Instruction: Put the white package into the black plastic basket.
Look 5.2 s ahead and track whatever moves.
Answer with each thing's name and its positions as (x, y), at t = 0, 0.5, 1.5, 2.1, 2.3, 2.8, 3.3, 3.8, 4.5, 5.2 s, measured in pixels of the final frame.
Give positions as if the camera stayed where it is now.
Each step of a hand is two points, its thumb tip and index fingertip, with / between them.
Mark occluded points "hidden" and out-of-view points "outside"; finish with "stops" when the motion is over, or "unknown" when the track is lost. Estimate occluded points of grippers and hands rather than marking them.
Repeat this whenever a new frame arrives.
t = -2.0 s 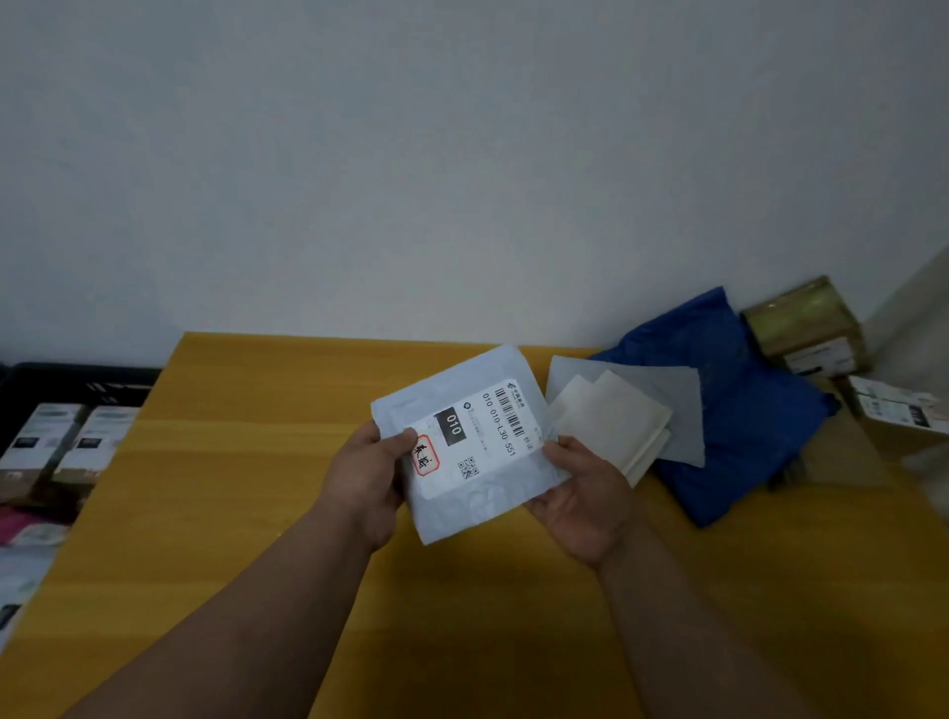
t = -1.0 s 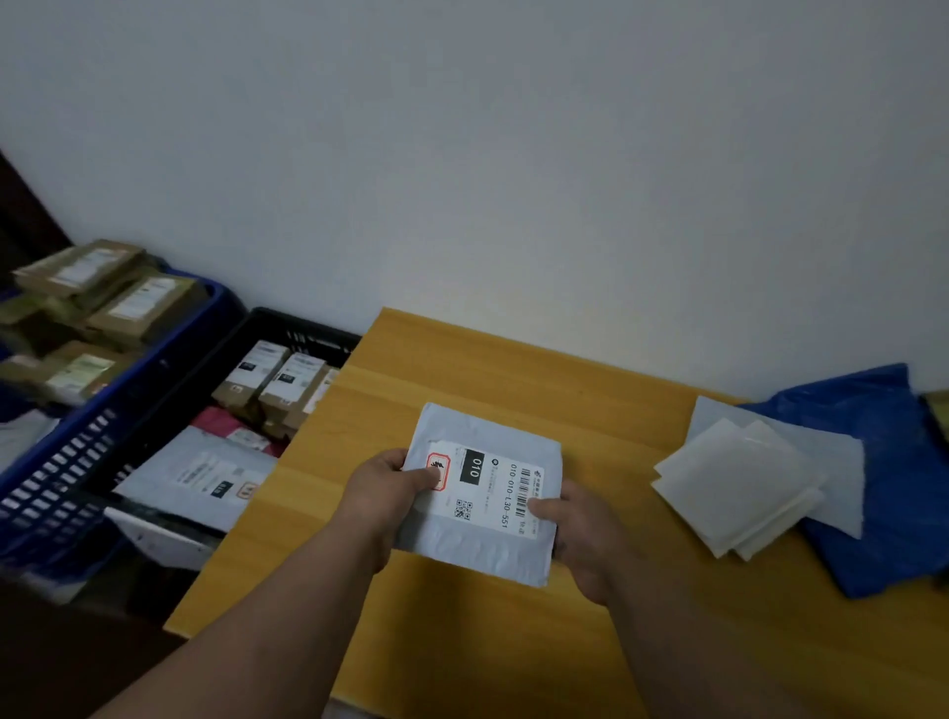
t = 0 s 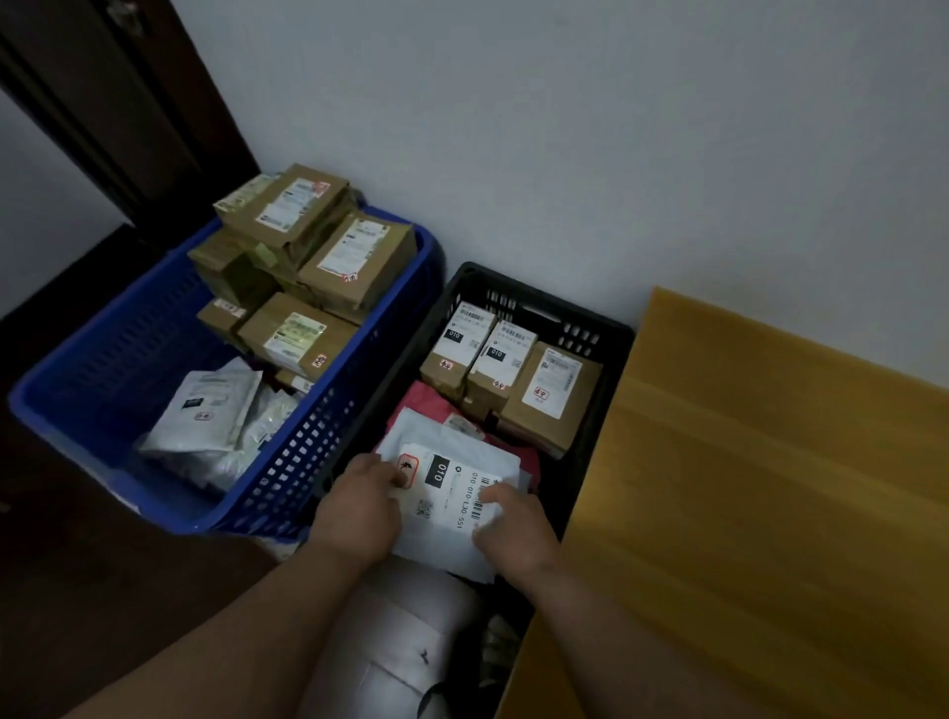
grey-white mailer labelled 010: (445, 492) (446, 491) (456, 461) stops
long glossy white bubble mailer: outside outside outside outside outside outside outside outside outside (610, 500)
left hand: (388, 496)/(406, 478) (404, 507)/(407, 470) (862, 681)/(836, 601) outside outside outside outside outside outside (608, 594)/(614, 571)
right hand: (483, 530)/(473, 496) (453, 523)/(470, 496) outside/(906, 710) outside outside outside outside outside outside (694, 628)/(674, 575)

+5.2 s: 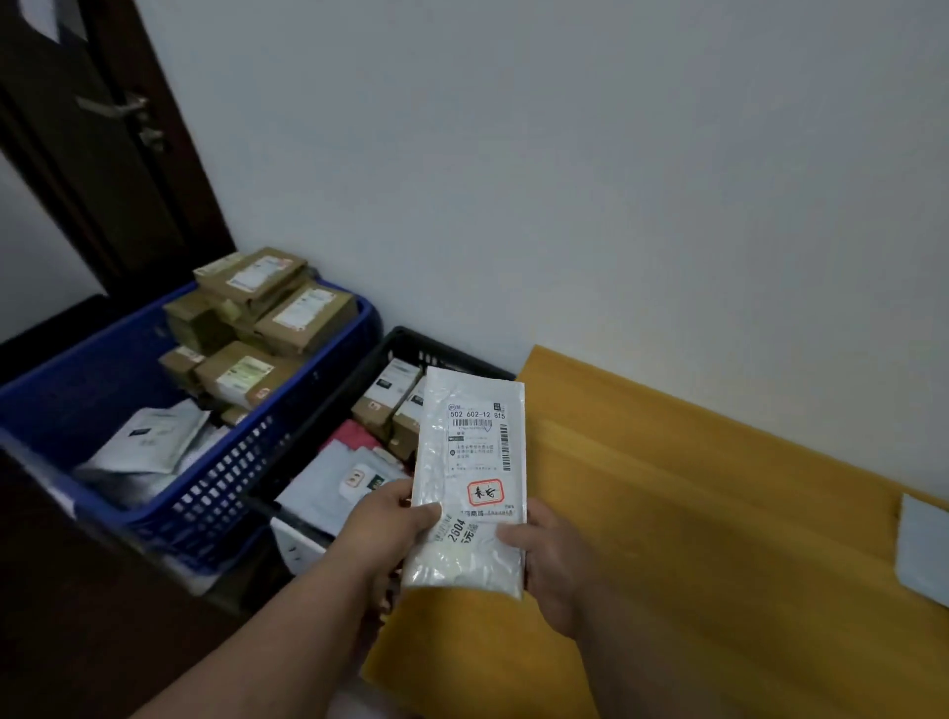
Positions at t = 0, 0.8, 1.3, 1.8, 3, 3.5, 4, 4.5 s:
long glossy white bubble mailer: (469, 482) (330, 471) (332, 488) (333, 476) hidden hidden hidden hidden
left hand: (434, 511)/(440, 497) (289, 451)/(285, 420) (303, 516)/(332, 498) (333, 492)/(347, 481) outside outside outside outside
right hand: (495, 539)/(488, 507) (380, 471)/(364, 459) (359, 516)/(359, 485) (347, 498)/(356, 488) outside outside outside outside

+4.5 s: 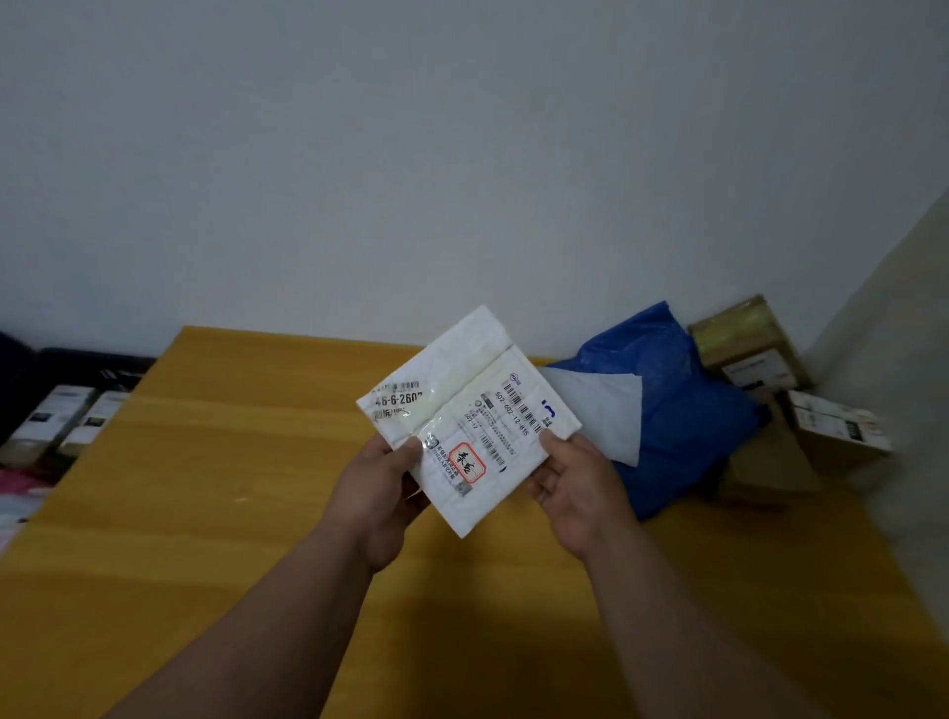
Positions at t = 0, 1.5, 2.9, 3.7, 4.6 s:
white Deeyeo padded envelope: (469, 420) outside outside stops
grey-white mailer labelled 060: (593, 412) (593, 412) (593, 412) (593, 412) (556, 418)
left hand: (418, 442)/(428, 422) outside outside (342, 491)/(350, 469) (555, 440)/(540, 388)
right hand: (536, 435)/(530, 424) outside/(15, 471) outside (435, 565)/(443, 544) (609, 434)/(634, 419)

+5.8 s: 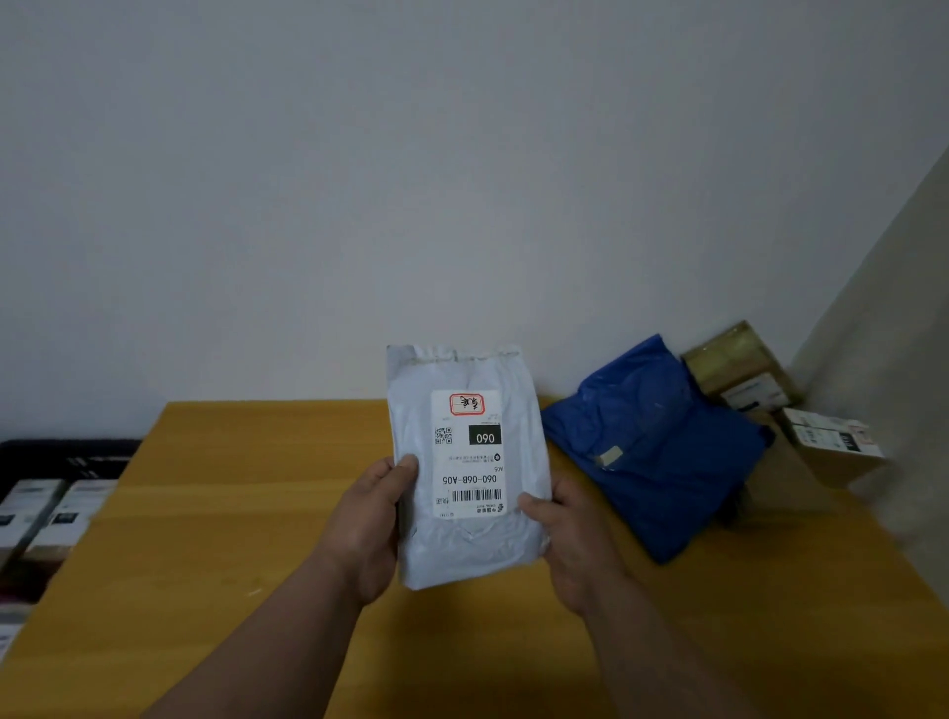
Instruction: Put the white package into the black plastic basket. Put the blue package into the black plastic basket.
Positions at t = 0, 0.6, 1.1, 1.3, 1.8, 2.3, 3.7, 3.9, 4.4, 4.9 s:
grey-white mailer labelled 060: (467, 464) (400, 475) (150, 577) (95, 627) outside (12, 708) hidden hidden hidden hidden
blue plastic mailer bag: (657, 442) (657, 442) (657, 442) (657, 442) (657, 442) (657, 442) (657, 442) (657, 442) (657, 442) (633, 450)
left hand: (418, 463)/(434, 467) (363, 520)/(359, 495) outside outside outside outside (344, 578)/(347, 547) (405, 567)/(404, 540) (568, 509)/(548, 485) (592, 498)/(555, 452)
right hand: (513, 503)/(509, 485) (431, 545)/(425, 519) (107, 642)/(109, 613) (60, 651)/(108, 590) outside outside (438, 651)/(434, 642) (519, 638)/(517, 629) (680, 537)/(681, 532) (677, 500)/(688, 497)

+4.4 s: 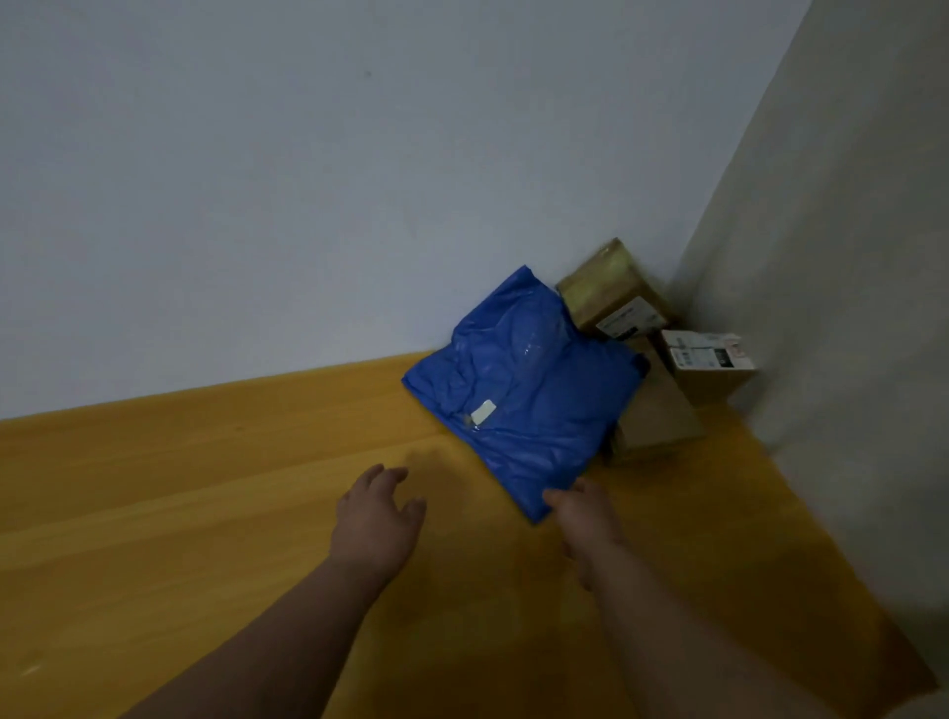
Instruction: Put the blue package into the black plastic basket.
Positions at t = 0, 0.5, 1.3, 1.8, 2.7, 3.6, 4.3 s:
blue plastic mailer bag: (526, 390) (521, 394) (381, 413) (248, 548) (197, 553) outside outside
left hand: (418, 495)/(400, 467) (446, 475)/(405, 427) (172, 475)/(187, 457) outside outside outside outside
right hand: (546, 499)/(551, 491) (551, 452)/(558, 450) (433, 517)/(458, 505) (270, 620)/(256, 636) (282, 579)/(294, 527) outside outside

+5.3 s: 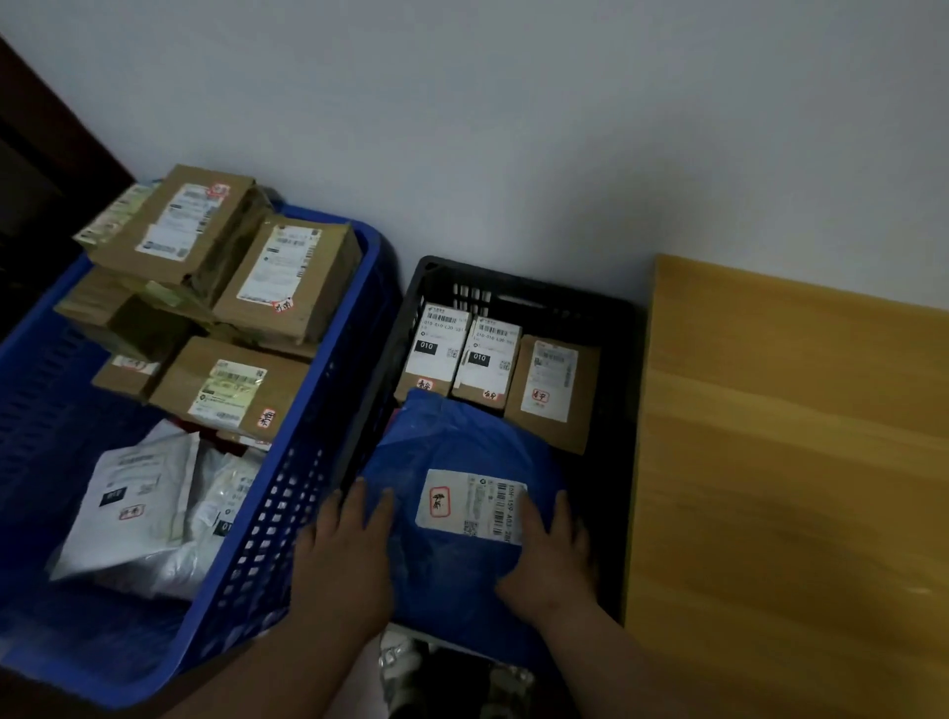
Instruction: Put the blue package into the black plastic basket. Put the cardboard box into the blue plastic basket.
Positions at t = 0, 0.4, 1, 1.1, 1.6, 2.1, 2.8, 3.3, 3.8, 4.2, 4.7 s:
blue plastic mailer bag: (457, 519) (455, 504) (454, 503) (452, 502) (477, 517) (477, 517) hidden hidden hidden hidden hidden
left hand: (394, 555)/(388, 475) (400, 558)/(426, 459) (437, 541)/(429, 460) (450, 536)/(436, 469) (576, 548)/(543, 466) outside outside outside outside outside outside
right hand: (495, 572)/(523, 484) (485, 573)/(502, 462) (476, 564)/(490, 462) (466, 555)/(485, 469) (616, 596)/(634, 525) outside outside outside outside outside outside

